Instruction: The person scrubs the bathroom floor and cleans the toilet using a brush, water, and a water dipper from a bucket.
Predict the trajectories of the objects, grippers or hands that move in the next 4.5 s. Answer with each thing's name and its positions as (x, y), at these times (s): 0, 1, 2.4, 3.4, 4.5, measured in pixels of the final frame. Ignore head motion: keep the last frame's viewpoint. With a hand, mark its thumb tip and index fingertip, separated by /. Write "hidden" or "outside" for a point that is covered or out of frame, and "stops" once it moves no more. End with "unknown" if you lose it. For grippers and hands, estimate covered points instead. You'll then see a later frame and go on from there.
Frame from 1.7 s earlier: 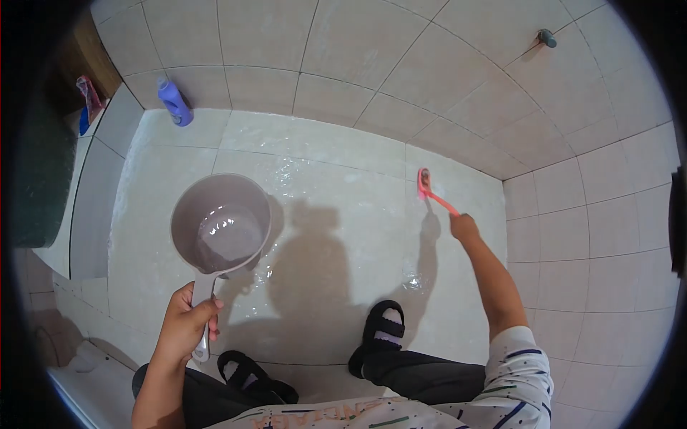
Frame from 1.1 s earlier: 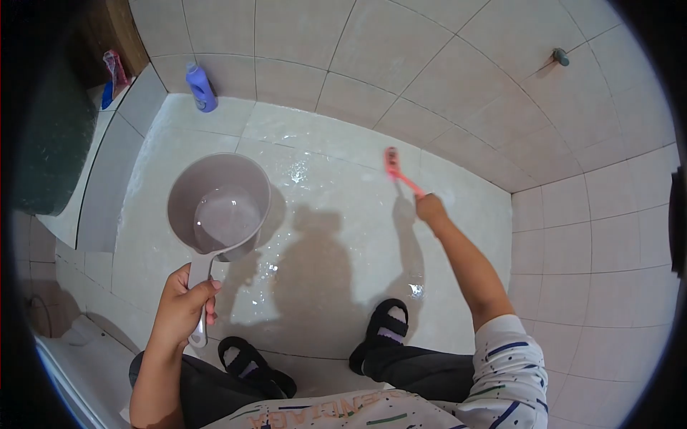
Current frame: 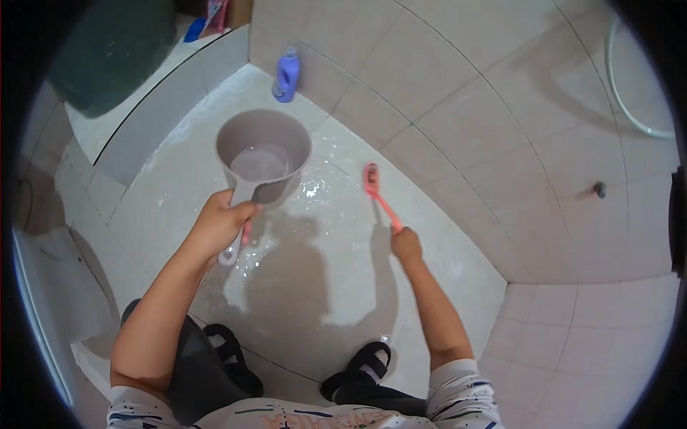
grey plastic water dipper: (264, 157) (143, 131) (164, 118) (84, 156) (92, 138)
pink long-handled scrub brush: (383, 204) (340, 185) (266, 170) (248, 141) (224, 104)
left hand: (257, 209)/(253, 215) (165, 144)/(166, 150) (188, 139)/(191, 142) (104, 165)/(107, 173) (110, 153)/(115, 158)
right hand: (395, 228)/(402, 239) (356, 199)/(372, 213) (276, 176)/(295, 185) (255, 158)/(273, 168) (230, 115)/(244, 121)

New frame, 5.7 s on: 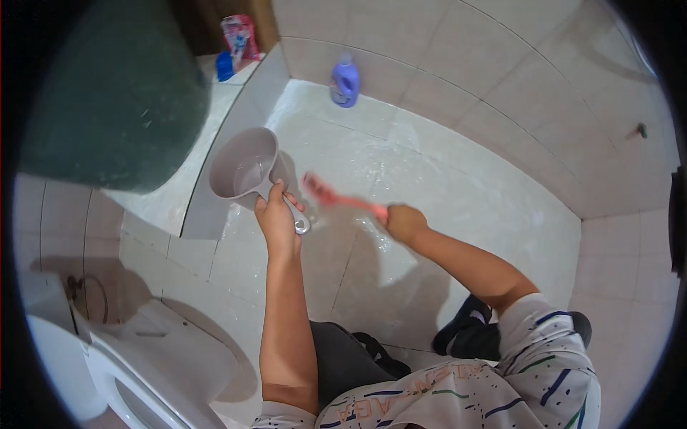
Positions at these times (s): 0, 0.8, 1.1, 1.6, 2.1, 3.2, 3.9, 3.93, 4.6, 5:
grey plastic water dipper: (249, 168) (455, 151) (476, 193) (492, 261) (512, 284) (531, 285) (532, 294) (533, 293) (536, 291) (541, 282)
pink long-handled scrub brush: (347, 202) (501, 266) (485, 282) (529, 286) (553, 294) (539, 347) (524, 406) (523, 410) (557, 355) (563, 331)
left hand: (281, 182)/(283, 190) (464, 192)/(459, 190) (475, 228)/(469, 227) (478, 289)/(472, 294) (499, 318)/(494, 321) (515, 313)/(513, 312) (519, 318)/(516, 315) (519, 318)/(516, 316) (521, 317)/(517, 316) (526, 316)/(523, 317)
right hand: (385, 216)/(396, 218) (508, 289)/(510, 300) (508, 300)/(511, 303) (539, 304)/(536, 309) (551, 315)/(548, 318) (538, 370)/(533, 376) (519, 415)/(512, 421) (519, 417)/(512, 423) (553, 366)/(548, 372) (561, 342)/(556, 350)

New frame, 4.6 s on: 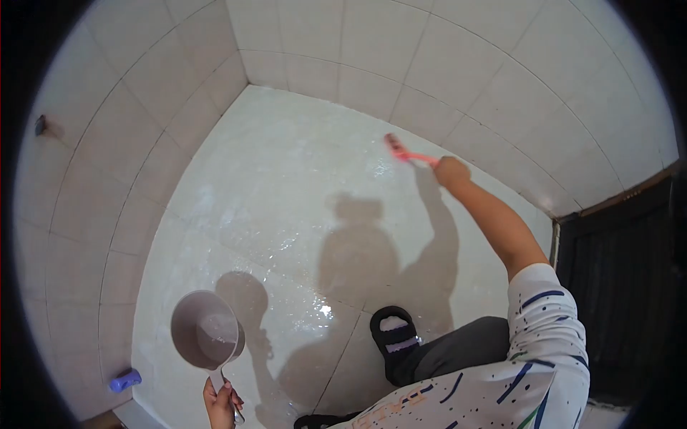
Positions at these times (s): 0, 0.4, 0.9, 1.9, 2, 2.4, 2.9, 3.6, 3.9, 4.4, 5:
grey plastic water dipper: (208, 332) (178, 360) (171, 402) (170, 386) (167, 390) (162, 407) outside outside (133, 411) (129, 412) outside
pink long-handled scrub brush: (414, 157) (369, 149) (282, 178) (220, 272) (221, 240) (208, 322) (189, 336) (192, 380) (154, 346) (157, 361) (153, 386)
left hand: (226, 382)/(226, 384) (205, 406)/(208, 408) outside (207, 423)/(210, 426) (206, 424)/(210, 428) outside outside outside (144, 407)/(147, 406) (133, 410)/(138, 408) (145, 427)/(148, 427)
right hand: (431, 168)/(442, 173) (387, 157)/(403, 159) (306, 172)/(324, 170) (244, 251)/(252, 242) (243, 230)/(255, 224) (228, 305)/(236, 294) (208, 329)/(219, 318) (189, 364)/(193, 348) (161, 347)/(169, 337) (158, 362)/(164, 352) (159, 385)/(164, 374)

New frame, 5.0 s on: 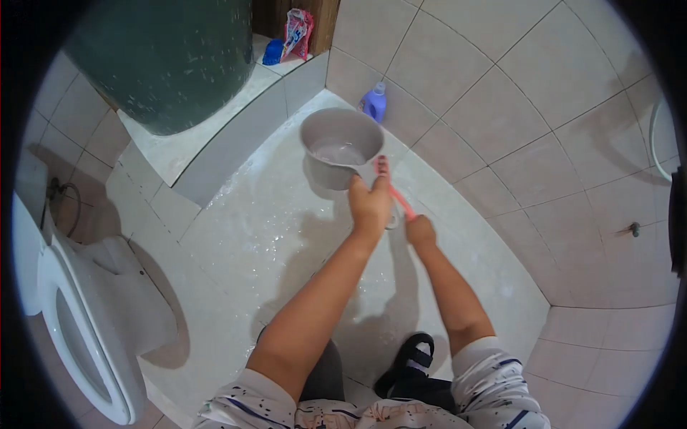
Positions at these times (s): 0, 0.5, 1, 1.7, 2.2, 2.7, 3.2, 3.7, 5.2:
grey plastic water dipper: (340, 148) (240, 192) (185, 363) (134, 364) (151, 402) (156, 407) (214, 238) (252, 392) hidden
pink long-handled scrub brush: (396, 194) (369, 180) (333, 173) (249, 225) (192, 257) (265, 236) (390, 212) (419, 233) (287, 70)
left hand: (378, 176)/(372, 176) (258, 222)/(254, 233) (211, 397)/(214, 398) (150, 390)/(158, 398) outside outside (251, 298)/(251, 300) outside unknown
right hand: (406, 217)/(414, 228) (385, 197)/(396, 201) (354, 183)/(369, 183) (272, 240)/(284, 238) (209, 266)/(220, 261) (295, 250)/(308, 244) (416, 233)/(427, 238) (450, 254)/(457, 274) (286, 38)/(296, 50)

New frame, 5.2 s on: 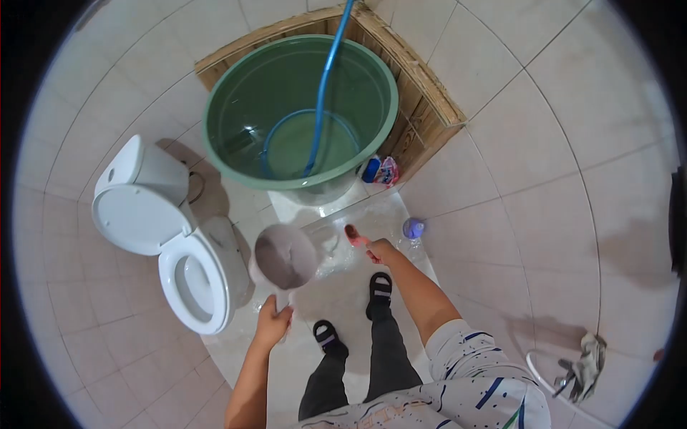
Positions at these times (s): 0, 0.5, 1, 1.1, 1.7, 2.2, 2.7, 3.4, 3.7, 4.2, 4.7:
grey plastic water dipper: (284, 258) (310, 258) (408, 173) (381, 115) (265, 115) (241, 92) (279, 126) (444, 332) (526, 355) (569, 382) (577, 387)
pink long-handled scrub brush: (363, 242) (402, 200) (400, 195) stops
dark brown pump bottle: hidden hidden hidden hidden hidden hidden hidden hidden hidden (553, 399) (545, 416)
left hand: (291, 308)/(285, 305) (327, 291)/(325, 292) (397, 249)/(396, 242) (366, 203)/(364, 197) (274, 138)/(273, 143) (231, 107)/(223, 117) (216, 199)/(206, 197) (393, 380)/(391, 345) (468, 404)/(466, 376) outside/(525, 378) outside/(533, 388)
right hand: (365, 243)/(366, 249) (411, 188)/(414, 181) (432, 269)/(435, 263) (439, 280)/(441, 276) (429, 365)/(431, 364) (603, 420)/(605, 415) unknown

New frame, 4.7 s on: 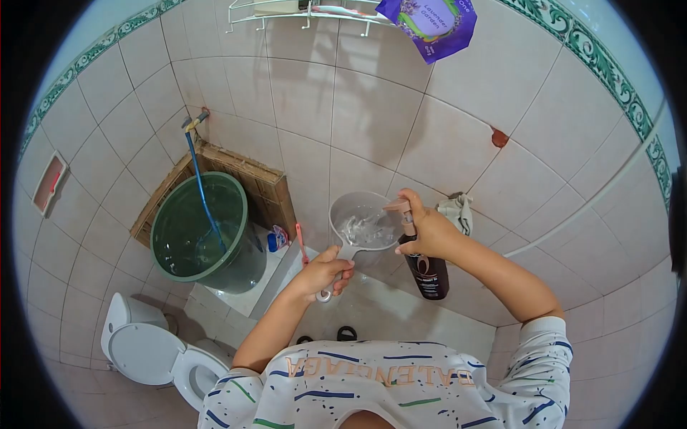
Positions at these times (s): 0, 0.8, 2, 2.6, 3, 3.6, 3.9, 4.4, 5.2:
grey plastic water dipper: (365, 225) (363, 219) (274, 294) (271, 289) (274, 287) (218, 332) (211, 336) (213, 336) (224, 330)
dark brown pump bottle: (426, 264) (424, 257) outside outside stops
left hand: (350, 265)/(344, 249) (345, 268)/(339, 247) (287, 339)/(272, 324) (283, 338)/(267, 322) (284, 340)/(274, 318) (238, 379)/(231, 360) (232, 384)/(221, 360) (237, 386)/(228, 365) (248, 380)/(238, 358)

